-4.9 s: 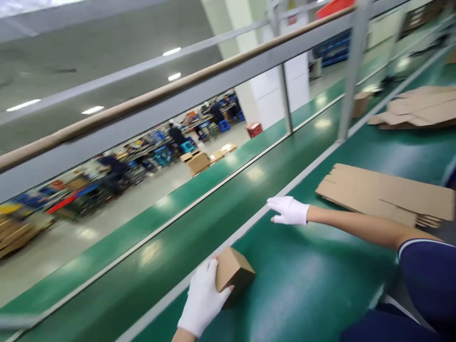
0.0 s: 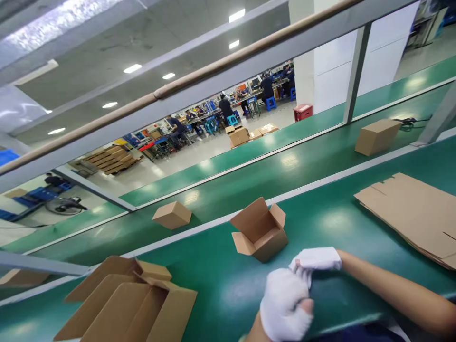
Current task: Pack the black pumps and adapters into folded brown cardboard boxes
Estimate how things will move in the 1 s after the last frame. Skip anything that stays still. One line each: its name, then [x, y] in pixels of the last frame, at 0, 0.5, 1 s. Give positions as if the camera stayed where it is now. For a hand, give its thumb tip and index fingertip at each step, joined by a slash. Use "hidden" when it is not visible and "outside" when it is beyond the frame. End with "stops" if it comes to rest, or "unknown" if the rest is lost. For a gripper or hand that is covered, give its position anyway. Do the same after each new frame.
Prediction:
left hand: [308, 299]/[306, 306] outside outside
right hand: [293, 258]/[293, 275] [281, 265]/[279, 308] [298, 268]/[292, 318]

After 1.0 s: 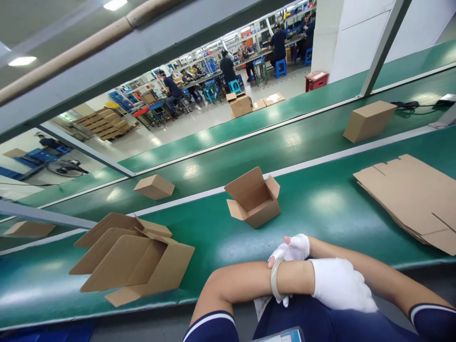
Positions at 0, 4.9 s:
right hand: [285, 235]/[275, 273] [371, 123]/[374, 119]

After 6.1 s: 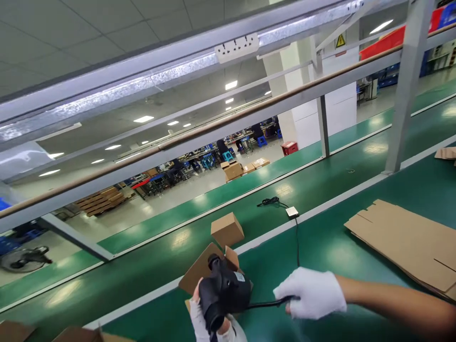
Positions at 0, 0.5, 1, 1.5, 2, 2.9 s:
brown cardboard box: [204, 274] [204, 274] [204, 274] [213, 287] [212, 286] [218, 285]
black pump with corded adapter: [223, 293] outside outside [213, 287] [229, 299] [231, 286]
left hand: [214, 309]/[195, 279] outside/[263, 294] outside/[226, 306] [231, 317]/[228, 304] [235, 325]/[234, 308] [293, 273]/[298, 268]
right hand: [288, 310]/[283, 317] [271, 313]/[268, 324] [244, 313]/[226, 306] [205, 286]/[199, 280] [225, 295]/[226, 297] [277, 239]/[272, 237]

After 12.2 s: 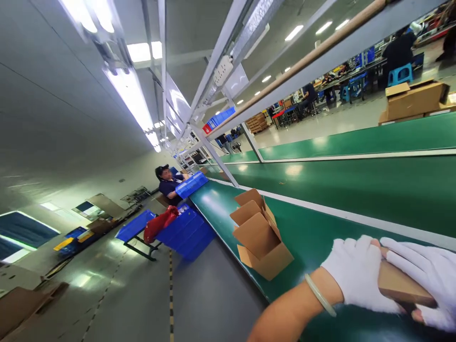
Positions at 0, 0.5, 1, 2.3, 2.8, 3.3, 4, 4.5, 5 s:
brown cardboard box: [400, 280] [431, 295] [433, 295] hidden outside stops
left hand: [421, 311]/[381, 250] [409, 303]/[383, 247] [402, 299]/[380, 242] unknown

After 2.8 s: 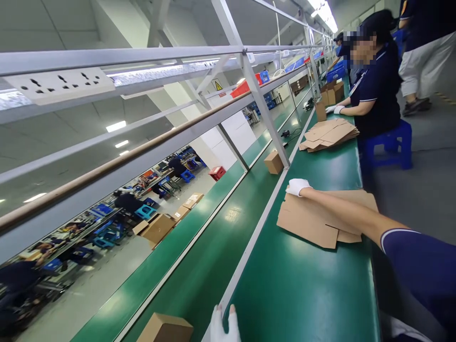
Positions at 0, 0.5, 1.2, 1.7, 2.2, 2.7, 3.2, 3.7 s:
brown cardboard box blank: [325, 216] [285, 323] outside outside outside outside outside outside
left hand: [233, 300]/[227, 301] [223, 306]/[228, 302] [209, 339]/[227, 336] outside/[244, 322] [253, 333]/[242, 329] outside/[243, 336] outside/[244, 318] outside
right hand: [285, 189]/[290, 191] [249, 297]/[243, 299] outside/[253, 316] [252, 328]/[263, 309] [250, 284]/[241, 288] [262, 317]/[258, 304] [274, 322]/[264, 300] [271, 300]/[239, 278]

